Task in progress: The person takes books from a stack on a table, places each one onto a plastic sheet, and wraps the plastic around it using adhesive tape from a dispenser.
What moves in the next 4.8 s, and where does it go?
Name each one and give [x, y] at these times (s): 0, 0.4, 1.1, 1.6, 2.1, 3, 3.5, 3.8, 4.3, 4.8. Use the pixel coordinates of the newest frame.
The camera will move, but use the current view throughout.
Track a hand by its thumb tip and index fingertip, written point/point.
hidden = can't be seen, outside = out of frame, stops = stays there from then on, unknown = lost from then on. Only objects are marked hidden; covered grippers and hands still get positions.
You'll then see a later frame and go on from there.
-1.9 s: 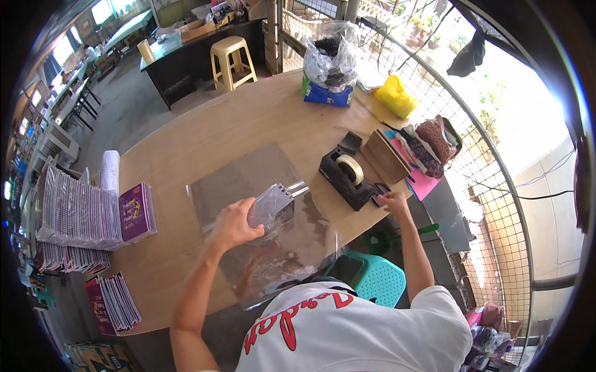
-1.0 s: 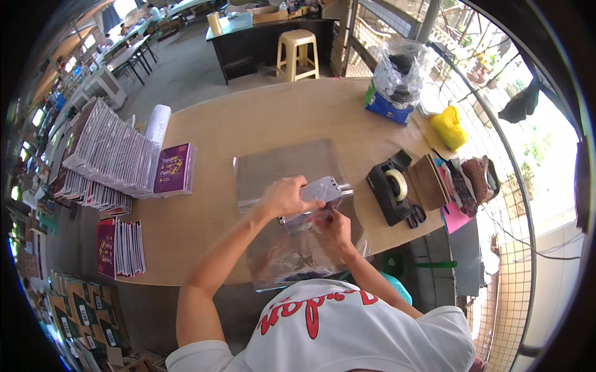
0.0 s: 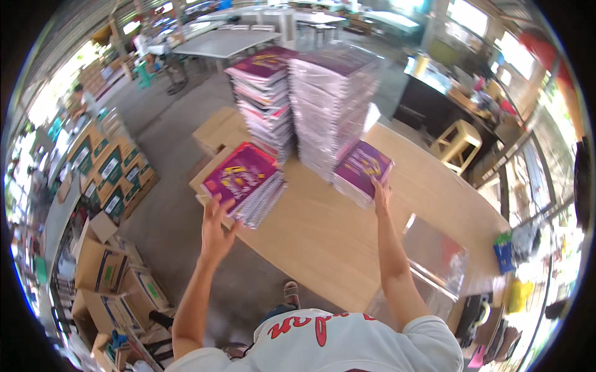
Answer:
bunch of spiral notebooks with dark blue back cover: [240, 179] [243, 183] [311, 224] [438, 277] [438, 286] [433, 289] [423, 280] stops
left hand: [243, 221]/[233, 200] [232, 174]/[231, 171] [289, 247]/[286, 201] [427, 289]/[425, 257] [430, 298]/[426, 258] [410, 290]/[403, 288] [399, 286]/[402, 290] [399, 286]/[401, 291] [398, 316]/[395, 313] [400, 306]/[410, 301]
right hand: [374, 182]/[385, 174] [273, 194]/[278, 198] [336, 241]/[327, 233] [430, 300]/[448, 280] [436, 302]/[451, 277] [443, 265]/[447, 261] [418, 260]/[424, 259] [414, 262]/[424, 257] [406, 333]/[415, 318] [425, 325]/[434, 312]

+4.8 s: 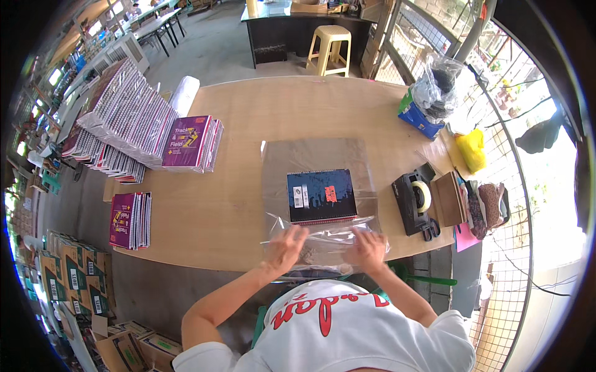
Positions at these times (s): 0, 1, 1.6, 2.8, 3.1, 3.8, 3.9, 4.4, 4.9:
clear plastic sheet: [319, 200] [319, 183] [316, 183] [317, 190] [321, 199] [321, 200] [322, 201] [323, 201] [326, 198]
left hand: [298, 243]/[305, 233] [338, 235]/[339, 211] [337, 244]/[338, 219] [319, 196]/[306, 195] [312, 192]/[313, 196] [325, 214]/[321, 203] [329, 225]/[327, 208] [339, 245]/[336, 216] [337, 233]/[324, 205]
right hand: [355, 246]/[353, 229] [316, 165]/[325, 173] [324, 149]/[323, 148] [331, 171]/[329, 170] [356, 187]/[350, 183] [332, 195]/[325, 187] [334, 198]/[326, 190] [331, 208]/[324, 202] [328, 214]/[325, 209]

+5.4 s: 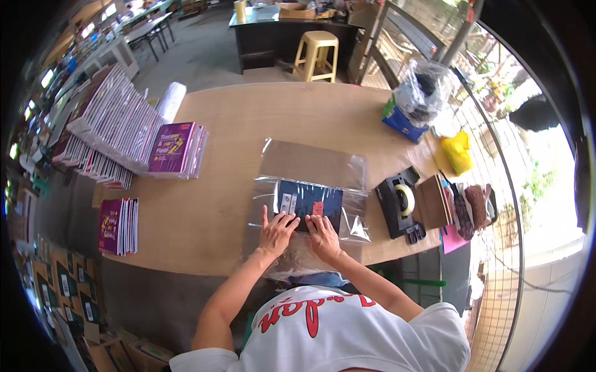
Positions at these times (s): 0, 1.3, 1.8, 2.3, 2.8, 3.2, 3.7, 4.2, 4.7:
bunch of spiral notebooks with dark blue back cover: [309, 206] [307, 208] [309, 210] [316, 201] [318, 202] [321, 202] [317, 209] [317, 209] [318, 197]
left hand: [293, 232]/[298, 220] [305, 237]/[305, 219] [292, 230]/[295, 229] [312, 232]/[283, 204] [304, 219]/[294, 211] [300, 244]/[309, 211] [299, 250]/[317, 215] [305, 246]/[316, 208] [301, 240]/[318, 206]
right hand: [311, 235]/[309, 216] [313, 228]/[336, 192] [294, 194]/[303, 168] [323, 220]/[338, 189] [352, 192]/[355, 187] [362, 205]/[351, 197] [322, 207]/[324, 202] [314, 201]/[318, 145] [399, 192]/[406, 192]

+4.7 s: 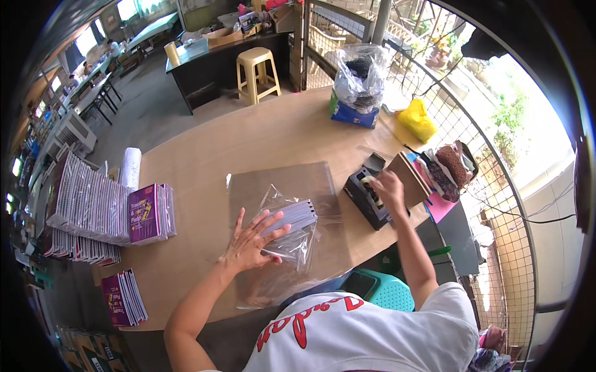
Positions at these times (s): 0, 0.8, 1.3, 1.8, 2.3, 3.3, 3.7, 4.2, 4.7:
left hand: [285, 264]/[290, 228] [280, 263]/[289, 228] [282, 252]/[291, 223] [261, 201]/[249, 182] [270, 218]/[260, 208] [271, 219]/[271, 202] [282, 230]/[282, 203] [280, 230]/[279, 203] [285, 229]/[283, 201]
right hand: [370, 186]/[378, 183] [331, 217]/[339, 179] [317, 225]/[306, 182] [298, 219]/[300, 209] [297, 199]/[300, 192] [300, 238]/[289, 229] [349, 218]/[347, 206] [393, 219]/[393, 223] [295, 226]/[298, 234]

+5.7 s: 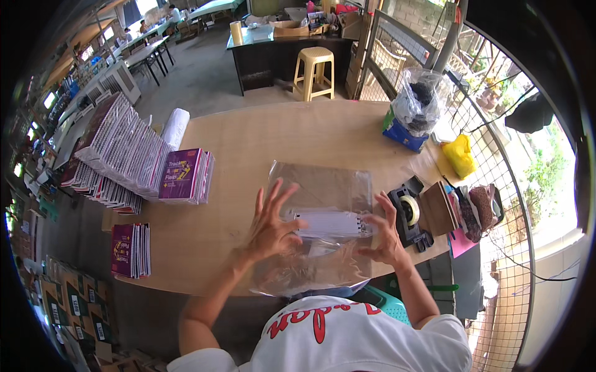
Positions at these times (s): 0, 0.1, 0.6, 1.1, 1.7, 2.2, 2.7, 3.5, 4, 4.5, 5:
left hand: [304, 241]/[294, 200] [307, 247]/[304, 215] [321, 263]/[315, 231] [314, 260]/[326, 225] [301, 269]/[336, 239] [318, 292]/[332, 268] [321, 242]/[324, 234] [314, 242]/[317, 234] [305, 261]/[318, 234] [300, 257]/[315, 231] [306, 255]/[325, 232]
right hand: [353, 247]/[363, 214] [357, 247]/[356, 225] [361, 215]/[366, 193] [376, 241]/[367, 233] [336, 222]/[338, 220] [325, 227]/[339, 172] [324, 214]/[341, 174] [341, 193]/[344, 183] [418, 232]/[420, 231] [417, 245]/[415, 249] [334, 226]/[353, 179]

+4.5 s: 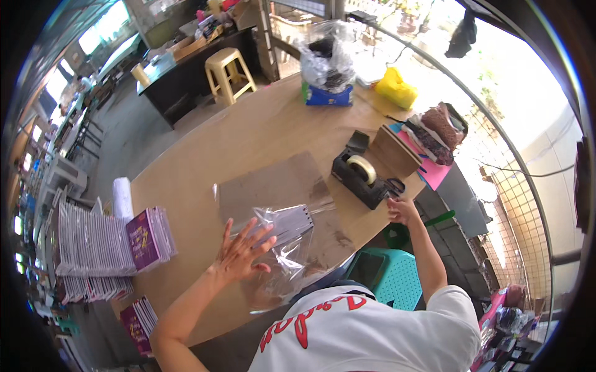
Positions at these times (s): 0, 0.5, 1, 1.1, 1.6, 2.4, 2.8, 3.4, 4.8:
bunch of spiral notebooks with dark blue back cover: [282, 229] [269, 228] [281, 232] [279, 235] [281, 233] [285, 226] [282, 223] [281, 207] [287, 206]
clear plastic sheet: [283, 233] [272, 233] [282, 234] [279, 236] [282, 235] [283, 223] [280, 219] [280, 204] [288, 207]
left hand: [272, 269]/[272, 239] [276, 265]/[281, 237] [290, 242]/[281, 224] [273, 222]/[249, 197] [274, 250]/[253, 221] [259, 223]/[242, 206] [273, 228]/[263, 232] [265, 213]/[249, 208] [280, 219]/[276, 192]
right hand: [389, 198]/[389, 202] [284, 229]/[281, 175] [305, 248]/[290, 221] [307, 243]/[300, 227] [300, 251]/[300, 223] [297, 227]/[299, 219] [296, 213]/[297, 210] [287, 201]/[286, 179] [309, 222]/[292, 217]

